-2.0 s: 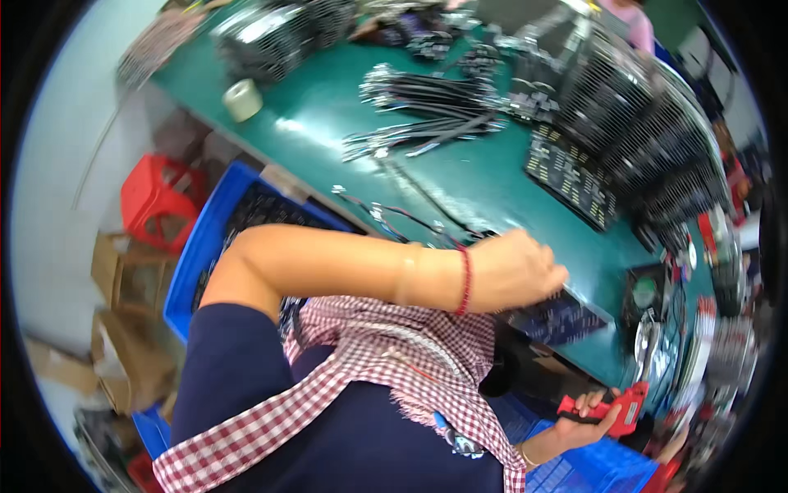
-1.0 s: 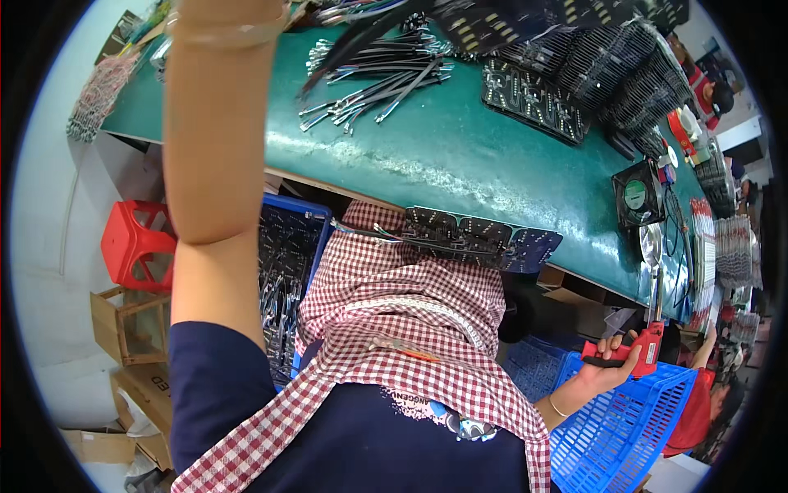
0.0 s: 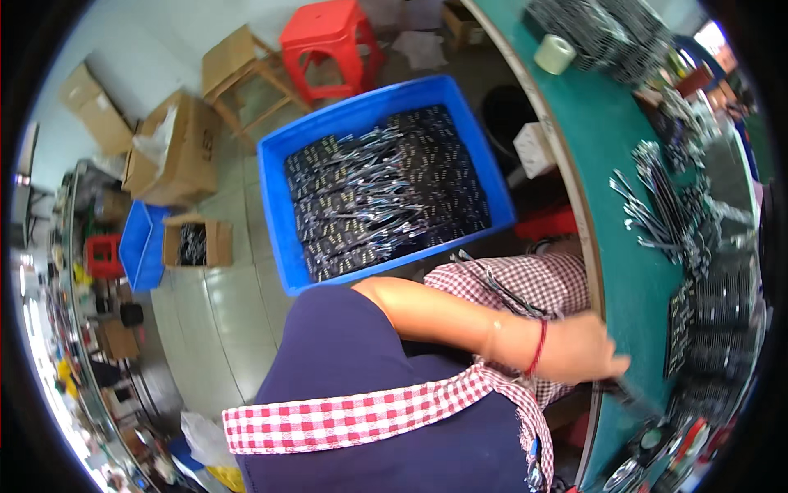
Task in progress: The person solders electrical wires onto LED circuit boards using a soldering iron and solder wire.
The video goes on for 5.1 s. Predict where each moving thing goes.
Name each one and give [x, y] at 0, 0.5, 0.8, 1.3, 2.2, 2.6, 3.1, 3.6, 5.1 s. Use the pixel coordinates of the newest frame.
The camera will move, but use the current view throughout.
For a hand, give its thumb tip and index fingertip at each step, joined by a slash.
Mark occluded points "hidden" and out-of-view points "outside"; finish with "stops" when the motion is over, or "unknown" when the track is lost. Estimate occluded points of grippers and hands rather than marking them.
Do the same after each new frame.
red soldering gun: hidden hidden hidden [650, 462] [639, 472] [618, 483] [607, 484] [604, 489] [598, 492]
black LED board panel with attached cables: [616, 385] [315, 175] [325, 193] [315, 209] [320, 192] hidden hidden hidden hidden
black three-board LED circuit panel: [678, 328] [678, 328] [678, 328] [678, 328] [678, 328] [678, 328] [683, 330] [675, 339] [642, 342]
black three-board LED circuit panel: hidden hidden hidden hidden hidden hidden hidden [691, 348] [687, 327]
left hand: [594, 366]/[599, 361] [321, 181]/[325, 187] [326, 198]/[332, 203] [310, 204]/[327, 206] [346, 203]/[330, 177] [434, 156]/[426, 129] [660, 327]/[685, 309] [669, 323]/[680, 320] [685, 308]/[686, 296]
right hand: [603, 490]/[612, 478] [624, 486]/[637, 478] [632, 482]/[644, 473] [638, 472]/[646, 464] [643, 453]/[645, 447] [614, 477]/[613, 470] [601, 482]/[605, 468] [599, 488]/[605, 473] [593, 490]/[597, 477]

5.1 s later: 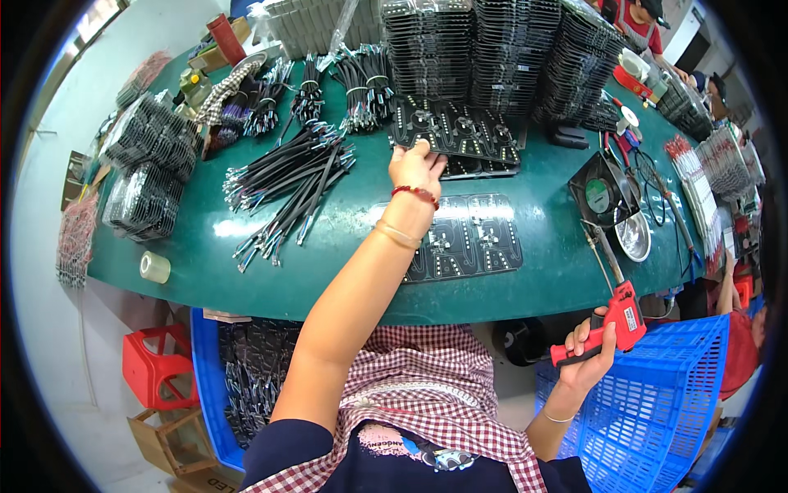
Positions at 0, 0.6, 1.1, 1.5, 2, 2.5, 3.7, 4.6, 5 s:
red soldering gun: [624, 312] [641, 316] [612, 286] [587, 250] [609, 269] [619, 271] [517, 260] [489, 271] [495, 264]
black three-board LED circuit panel: [457, 131] [467, 291] [458, 293] [448, 281] [439, 275] stops
black cable with coloured wire ends: hidden hidden hidden hidden hidden [309, 178] [417, 325] [400, 304] [386, 276]
left hand: [426, 139]/[416, 130] [515, 235]/[513, 226] [447, 364]/[483, 304] [440, 341]/[475, 290] [333, 181]/[328, 155] [309, 179]/[312, 171] [428, 329]/[426, 333] [413, 302]/[412, 290] [388, 286]/[402, 273]
right hand: [616, 322]/[601, 310] [632, 325]/[620, 308] [605, 298]/[586, 285] [580, 262]/[558, 254] [604, 285]/[581, 273] [611, 284]/[589, 269] [459, 292]/[480, 261] [434, 303]/[457, 273] [442, 292]/[464, 267]

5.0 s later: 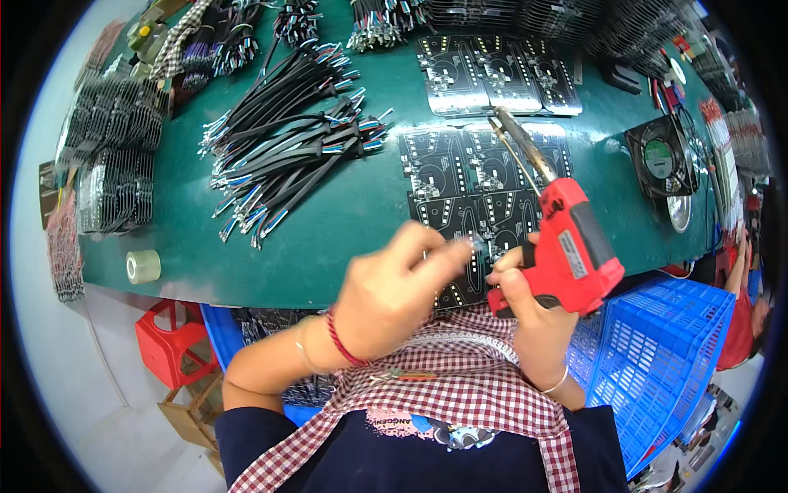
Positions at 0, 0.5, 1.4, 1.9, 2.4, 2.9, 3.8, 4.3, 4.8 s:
red soldering gun: [569, 242] [554, 252] [538, 263] [544, 259] [540, 264] [542, 264] [538, 270] stops
black cable with coloured wire ends: [437, 253] [391, 194] [399, 196] [401, 194] [404, 194] [404, 193] [303, 230] stops
left hand: [439, 263]/[459, 251] [384, 200]/[411, 187] [388, 204]/[409, 188] stops
right hand: [508, 273]/[529, 237] [532, 279]/[530, 263] [512, 293]/[516, 289] [520, 287]/[520, 272] [517, 286]/[518, 312] [518, 291]/[519, 275] [514, 298]/[516, 295] [520, 297]/[524, 280] [514, 300]/[516, 296]

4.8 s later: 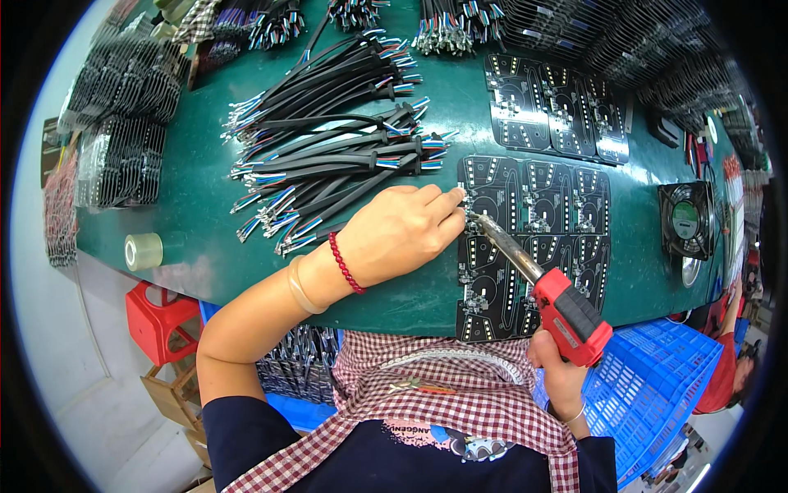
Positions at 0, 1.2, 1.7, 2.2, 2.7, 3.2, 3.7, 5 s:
red soldering gun: [564, 311] [585, 293] [630, 295] [649, 301] [630, 303] [603, 299] [593, 305] [597, 313]
black cable with coloured wire ends: [330, 233] [343, 231] [356, 227] [387, 215] stops
black cable with coloured wire ends: hidden hidden hidden [310, 90] [501, 206] [507, 207] [509, 205] [412, 215]
left hand: [439, 229]/[455, 211] [439, 233]/[454, 213] [433, 255]/[448, 218] [306, 102]/[303, 92] [484, 225]/[518, 214] [484, 224]/[516, 211] [486, 227]/[515, 210] [490, 230]/[515, 212]
right hand: [537, 335]/[538, 331] [561, 321]/[556, 309] [612, 315]/[599, 298] [634, 315]/[621, 298] [610, 322]/[600, 306] [581, 321]/[576, 311] [573, 324]/[568, 333] [563, 331]/[567, 324]

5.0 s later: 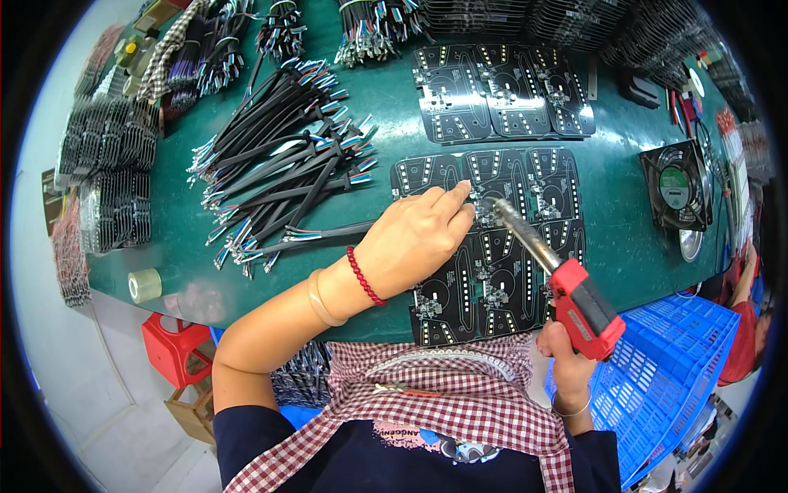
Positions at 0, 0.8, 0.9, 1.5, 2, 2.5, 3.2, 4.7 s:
red soldering gun: [580, 303] [574, 305] [573, 305] [571, 306] [573, 306] [573, 306] [576, 306] [649, 296]
black cable with coloured wire ends: [359, 227] [357, 220] [357, 219] [360, 217] [359, 213] [358, 214] [361, 212] [383, 221]
left hand: [443, 230]/[466, 207] [444, 229]/[464, 208] [445, 228]/[463, 208] [447, 228]/[463, 209] [446, 226]/[465, 208] [447, 227]/[465, 209] [451, 228]/[465, 210] [215, 55]/[220, 36]
right hand: [542, 326]/[548, 317] [547, 327]/[550, 310] [547, 326]/[550, 309] [542, 330]/[545, 318] [547, 328]/[551, 314] [548, 327]/[547, 328] [541, 338]/[552, 317] [620, 314]/[619, 293]

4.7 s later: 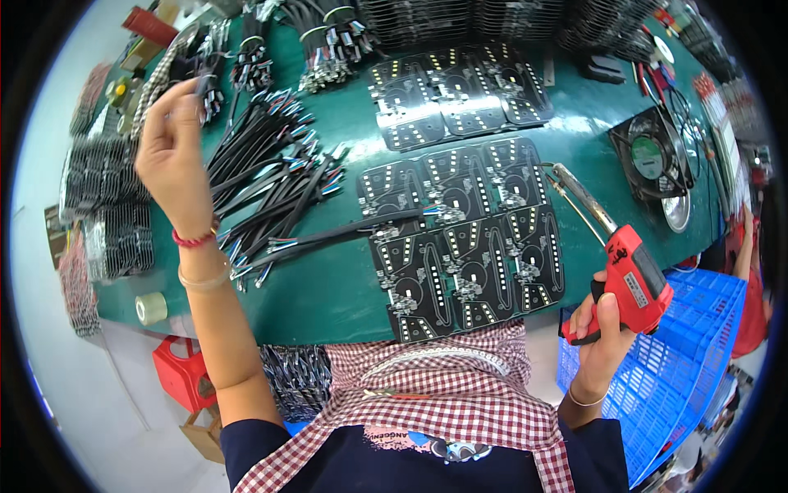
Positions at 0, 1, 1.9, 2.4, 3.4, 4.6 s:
red soldering gun: [633, 272] [588, 281] [592, 284] [586, 288] [590, 286] [594, 285]
black cable with coloured wire ends: [202, 94] [387, 215] [386, 212] [386, 213] hidden [387, 214]
left hand: [193, 97]/[196, 81] [463, 215]/[491, 195] stops
right hand: [604, 295]/[602, 274] [566, 305]/[568, 293] [570, 308]/[571, 292] [555, 318]/[564, 294] [571, 307]/[569, 301] [571, 308]/[569, 307]

